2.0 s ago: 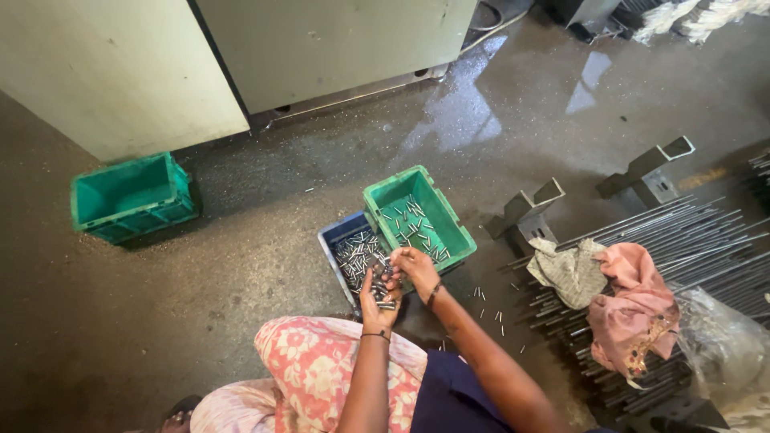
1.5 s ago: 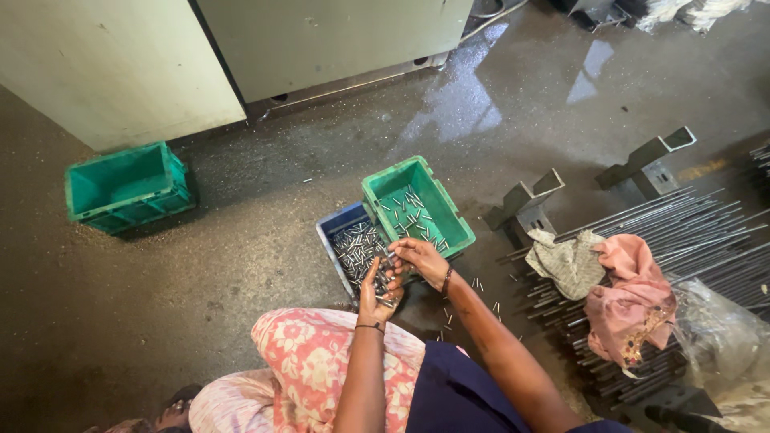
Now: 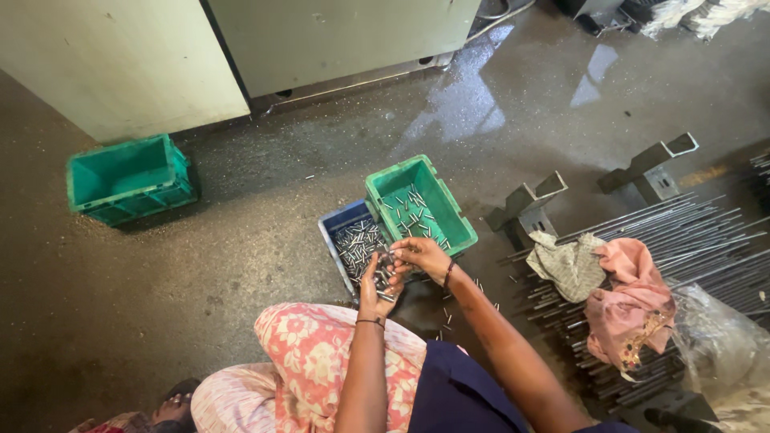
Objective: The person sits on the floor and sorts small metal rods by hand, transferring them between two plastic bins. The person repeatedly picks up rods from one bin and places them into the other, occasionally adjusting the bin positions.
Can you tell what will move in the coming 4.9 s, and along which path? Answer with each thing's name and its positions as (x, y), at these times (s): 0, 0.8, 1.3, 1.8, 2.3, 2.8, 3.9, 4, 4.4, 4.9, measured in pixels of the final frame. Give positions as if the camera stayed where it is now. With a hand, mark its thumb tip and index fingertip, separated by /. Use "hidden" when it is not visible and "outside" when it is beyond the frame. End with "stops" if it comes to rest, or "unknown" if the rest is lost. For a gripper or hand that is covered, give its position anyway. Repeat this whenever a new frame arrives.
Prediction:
right hand: (400, 252)/(394, 249) (385, 281)/(376, 270) (396, 254)/(390, 250) (407, 243)/(399, 249) (387, 264)/(386, 257) (401, 249)/(394, 249) (392, 265)/(388, 269) (394, 262)/(391, 266) (399, 250)/(397, 253) (389, 264)/(390, 259)

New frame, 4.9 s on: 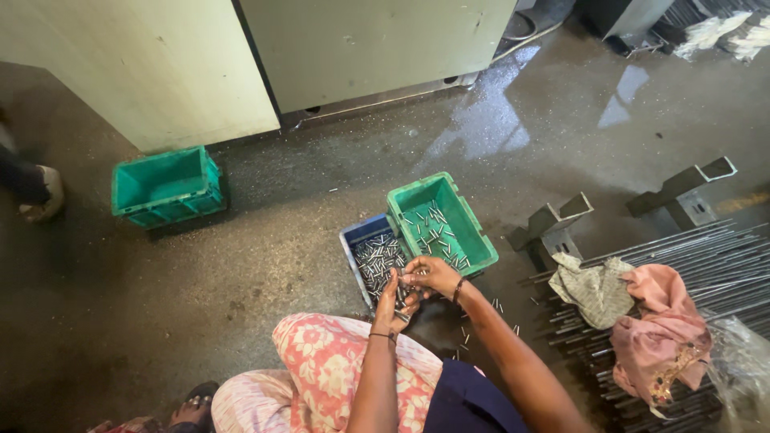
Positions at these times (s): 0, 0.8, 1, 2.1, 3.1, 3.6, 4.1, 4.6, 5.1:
handful of small metal rods: (403, 300) (383, 292) (386, 291) (396, 290) stops
left hand: (390, 270)/(411, 275) (363, 275)/(379, 277) (365, 275)/(386, 277) (382, 269)/(401, 273) (385, 267)/(406, 271) (386, 268)/(408, 266) (391, 268)/(409, 273) (392, 269)/(410, 271) (392, 269)/(407, 278)
right hand: (407, 279)/(408, 274) (403, 272)/(404, 262) (393, 305)/(394, 284) (402, 278)/(403, 268) (407, 273)/(402, 270) (407, 276)/(403, 270) (411, 276)/(407, 271) stops

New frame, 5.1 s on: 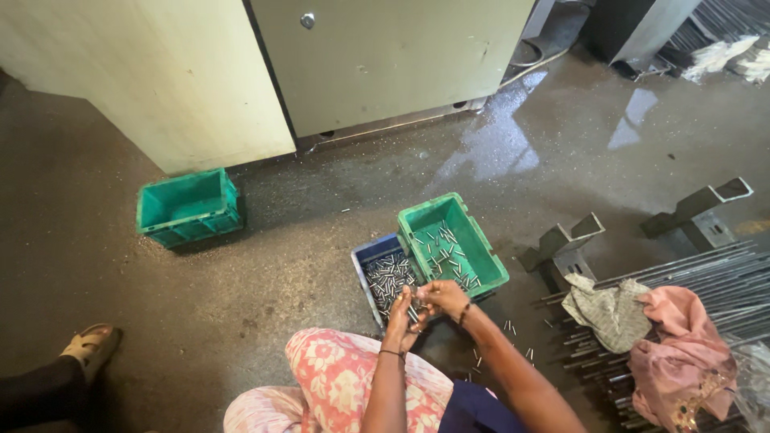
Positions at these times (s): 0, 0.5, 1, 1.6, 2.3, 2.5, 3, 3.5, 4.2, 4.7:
left hand: (405, 286)/(420, 295) (397, 288)/(411, 290) (396, 289)/(408, 294) (388, 288)/(399, 291) (397, 281)/(420, 288) (391, 284)/(405, 287) (395, 286)/(407, 290) (399, 284)/(424, 293) (390, 285)/(408, 291) (396, 283)/(416, 295)
right hand: (418, 294)/(419, 294) (413, 291)/(415, 291) (410, 310)/(409, 301) (417, 310)/(419, 301) (426, 281)/(418, 284) (418, 295)/(415, 295) (412, 318)/(411, 310) (424, 290)/(419, 288) (415, 301)/(414, 297) (425, 286)/(420, 285)

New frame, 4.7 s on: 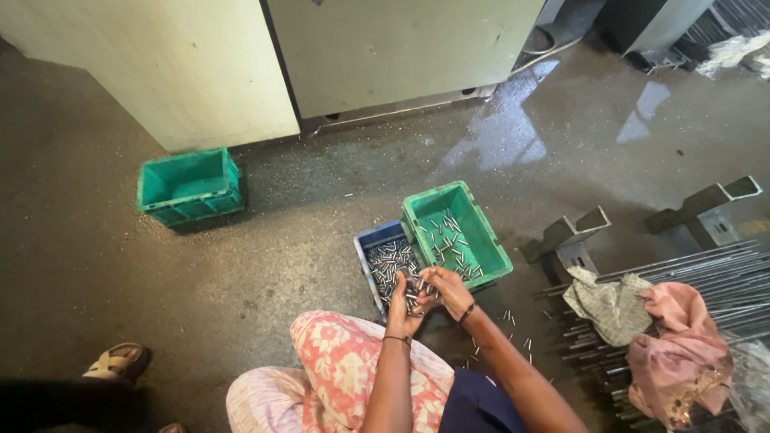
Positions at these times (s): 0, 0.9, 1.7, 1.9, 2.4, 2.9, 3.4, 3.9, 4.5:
left hand: (397, 273)/(417, 284) (403, 272)/(421, 283) (386, 275)/(404, 279) (402, 275)/(419, 281) (405, 273)/(421, 281) (385, 275)/(403, 285) (383, 278)/(399, 282) (391, 274)/(413, 283) (398, 274)/(417, 284)
right hand: (427, 276)/(421, 275) (422, 279)/(420, 282) (427, 282)/(422, 281) (432, 272)/(423, 272) (424, 281)/(420, 277) (427, 277)/(424, 288) (410, 315)/(409, 307) (423, 289)/(420, 285) (418, 283)/(417, 278)

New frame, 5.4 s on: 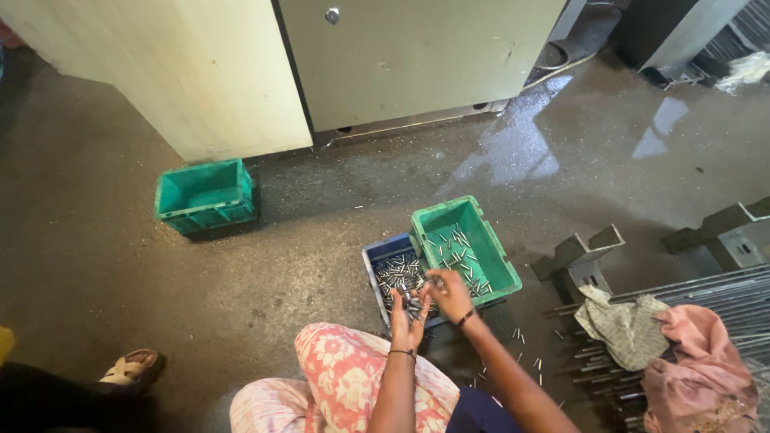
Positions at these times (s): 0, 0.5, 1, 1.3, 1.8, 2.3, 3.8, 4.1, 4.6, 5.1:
left hand: (391, 290)/(409, 291) (397, 288)/(420, 290) (403, 289)/(423, 290) (404, 287)/(426, 290) (407, 287)/(426, 294) (407, 289)/(428, 293) (402, 287)/(425, 293) (406, 288)/(429, 292) (405, 288)/(426, 294) (406, 284)/(433, 285)
right hand: (426, 290)/(429, 276) (415, 310)/(421, 301) (427, 293)/(423, 288) (425, 298)/(423, 291) (426, 301)/(422, 294) (426, 305)/(427, 293) (432, 291)/(427, 295) (426, 311)/(427, 299) (433, 295)/(429, 293) (427, 305)/(425, 296)

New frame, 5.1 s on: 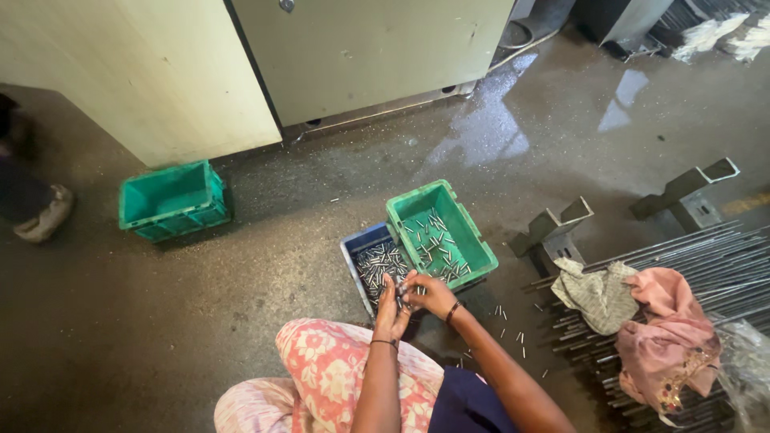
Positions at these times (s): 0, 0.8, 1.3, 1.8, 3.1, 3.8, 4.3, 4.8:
few small metal rods: hidden (414, 290) (421, 289) (418, 290) (412, 296) (443, 145) (407, 286) (413, 286)
left hand: (386, 276)/(413, 275) (386, 278)/(412, 275) (383, 279)/(411, 273) (388, 276)/(411, 278) (381, 278)/(405, 274) (379, 280)/(395, 275) (382, 276)/(403, 279) (389, 275)/(412, 278)
right hand: (408, 295)/(406, 287) (422, 276)/(419, 282) (412, 292)/(418, 281) (417, 287)/(416, 279) (403, 306)/(408, 295) (450, 133)/(432, 117) (404, 282)/(401, 281) (405, 286)/(403, 285)

